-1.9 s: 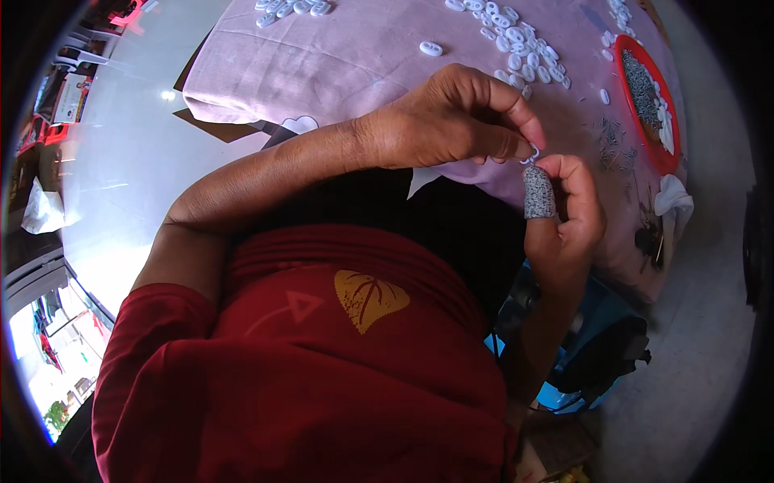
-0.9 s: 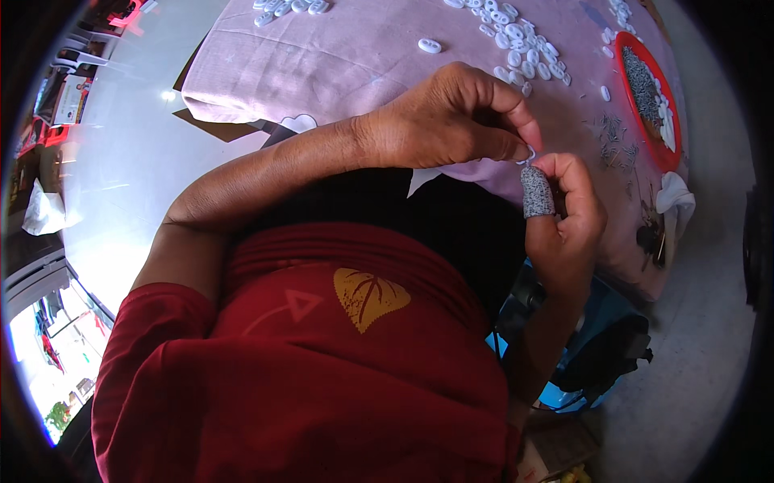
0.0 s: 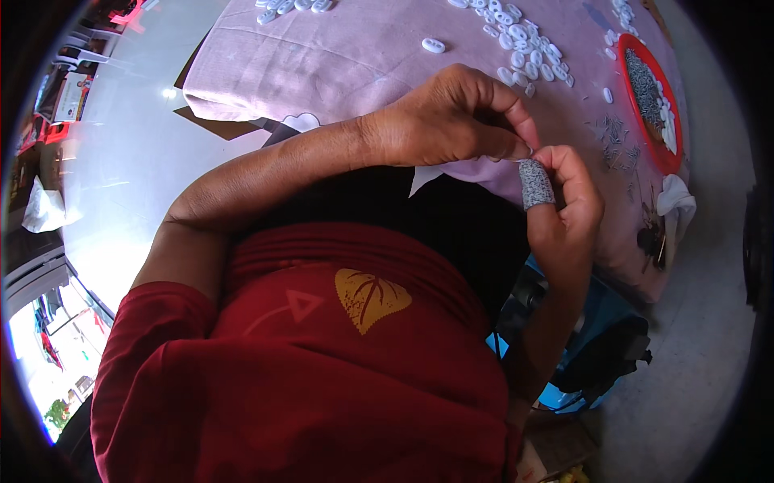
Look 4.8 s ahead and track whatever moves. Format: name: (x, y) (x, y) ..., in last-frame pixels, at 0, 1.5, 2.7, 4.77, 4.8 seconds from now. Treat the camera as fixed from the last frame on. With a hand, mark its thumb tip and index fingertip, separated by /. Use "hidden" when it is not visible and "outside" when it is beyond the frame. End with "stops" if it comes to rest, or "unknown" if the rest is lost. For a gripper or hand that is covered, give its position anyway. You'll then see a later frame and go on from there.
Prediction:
small white plastic insert with wire spring: (525, 157) (509, 149) (512, 142) (493, 74) (491, 75)
left hand: (521, 153)/(534, 150) (516, 139)/(521, 137) (518, 132)/(524, 131) (482, 63)/(497, 60) (482, 63)/(496, 60)
right hand: (533, 173)/(537, 165) (526, 153)/(528, 151) (530, 152)/(531, 140) (542, 133)/(536, 108) (542, 139)/(535, 113)

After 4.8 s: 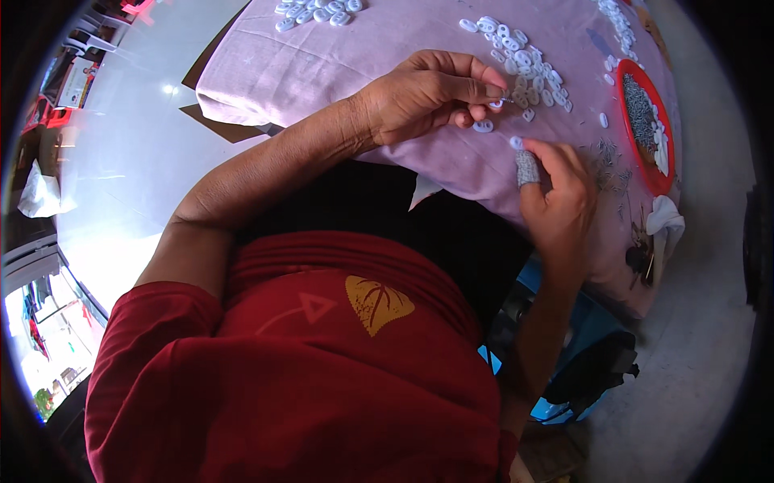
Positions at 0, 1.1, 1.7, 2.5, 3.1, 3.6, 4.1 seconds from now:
small white plastic insert with wire spring: (498, 103) (520, 155) (518, 158) (518, 164) (519, 160) hidden hidden
white oval two-hole plastic shell: (516, 142) (544, 160) (533, 160) stops
left hand: (491, 91)/(504, 88) (518, 142)/(526, 140) (518, 151)/(521, 146) stops
right hand: (541, 164)/(536, 140) (549, 176)/(550, 152) (537, 178)/(540, 155) (538, 180)/(540, 156) (535, 178)/(539, 154) (531, 177)/(534, 154) (515, 171)/(536, 151)

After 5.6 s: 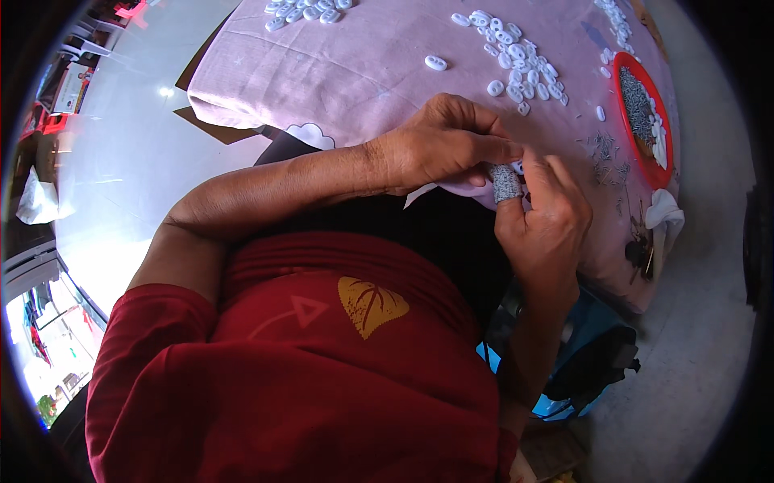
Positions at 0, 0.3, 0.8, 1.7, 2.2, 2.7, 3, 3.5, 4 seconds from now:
white oval two-hole plastic shell: (518, 167) (515, 167) (521, 165) (513, 146) hidden hidden hidden hidden hidden
left hand: (519, 151)/(516, 163) (516, 154)/(515, 163) (518, 148)/(519, 158) (503, 119)/(512, 128) outside (500, 98)/(504, 87) (516, 111)/(519, 97) (523, 106)/(525, 91) (519, 111)/(526, 100)
right hand: (517, 181)/(526, 148) (521, 183)/(523, 150) (515, 179)/(527, 144) (526, 175)/(537, 148) (563, 171)/(564, 150) (542, 162)/(541, 139) (594, 177)/(597, 160) (591, 157)/(588, 139) (583, 159)/(584, 150)

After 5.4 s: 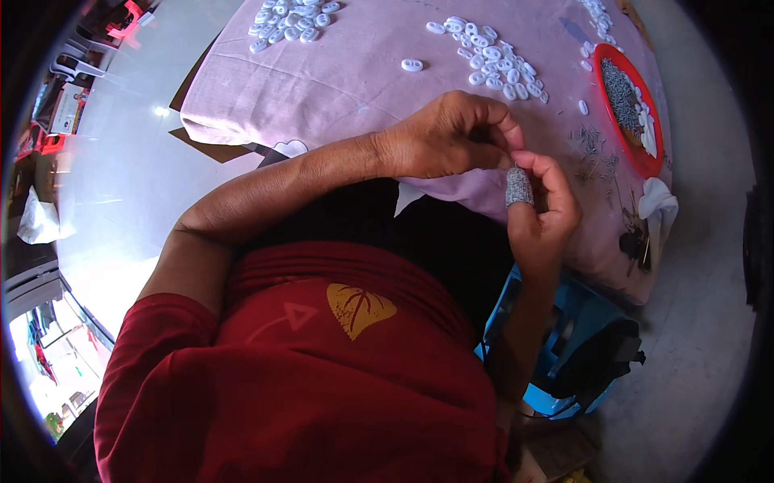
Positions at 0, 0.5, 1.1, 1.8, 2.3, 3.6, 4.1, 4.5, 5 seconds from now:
small white plastic insert with wire spring: hidden (511, 169) (513, 165) (513, 167) (510, 169) (499, 163) (496, 165) (492, 162) (498, 146)
left hand: (511, 163)/(519, 154) (513, 163)/(521, 163) (507, 163)/(518, 162) (504, 167)/(519, 162) (503, 170)/(517, 166) (496, 157)/(503, 157) (495, 161)/(502, 157) (497, 153)/(502, 149) (496, 139)/(501, 138)
right hand: (519, 179)/(523, 159) (531, 187)/(533, 162) (527, 185)/(530, 165) (522, 190)/(529, 171) (520, 189)/(528, 171) (517, 175)/(519, 164) (516, 171)/(518, 163) (507, 163)/(509, 157) (519, 159)/(517, 146)

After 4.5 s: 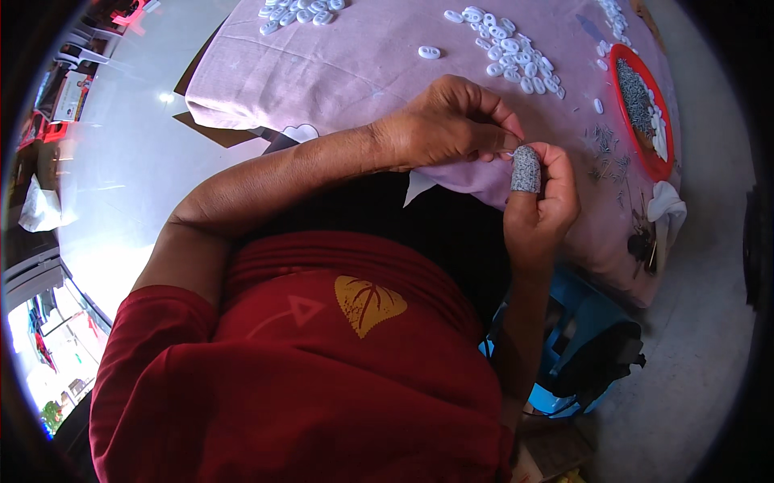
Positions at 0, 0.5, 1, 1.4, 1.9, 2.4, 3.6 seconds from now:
small white plastic insert with wire spring: (509, 155) (516, 140) (511, 147) (508, 151) (505, 146) (512, 135) (516, 133)
left hand: (515, 146)/(520, 142) (514, 132)/(519, 131) (513, 139)/(519, 139) (514, 142)/(519, 143) (511, 139)/(517, 138) (510, 124)/(521, 124) (511, 126)/(517, 124)
right hand: (524, 157)/(526, 150) (536, 154)/(535, 141) (533, 159)/(532, 146) (526, 160)/(525, 148) (526, 154)/(523, 144) (542, 107)/(535, 77) (551, 157)/(544, 131)

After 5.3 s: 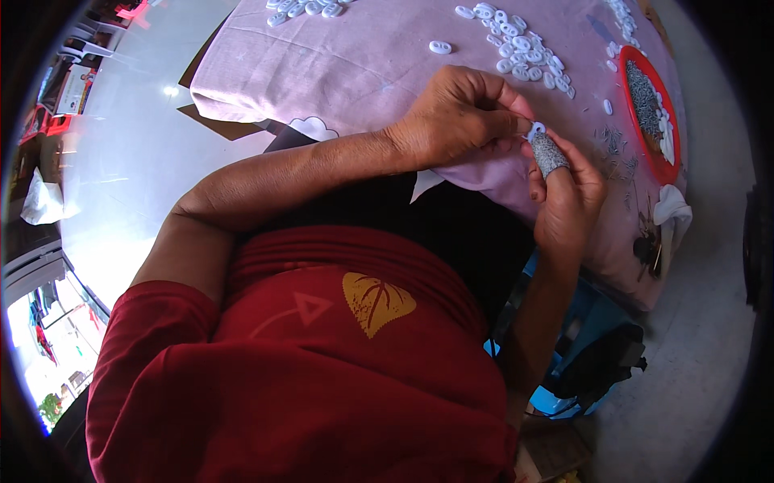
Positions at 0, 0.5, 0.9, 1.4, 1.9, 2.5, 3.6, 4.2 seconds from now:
white oval two-hole plastic shell: (536, 130) (537, 129) (539, 135) (533, 146) (534, 146) (531, 148) hidden hidden
left hand: (523, 126)/(529, 125) (528, 119)/(532, 117) (531, 125)/(534, 121) (535, 134)/(528, 143) (534, 131)/(530, 142) (529, 136)/(531, 140) outside outside
right hand: (545, 149)/(540, 125) (532, 148)/(544, 121) (524, 151)/(539, 125) (524, 157)/(541, 125) (530, 159)/(542, 134) (535, 158)/(538, 143) (560, 163)/(563, 151) (560, 164)/(563, 153)

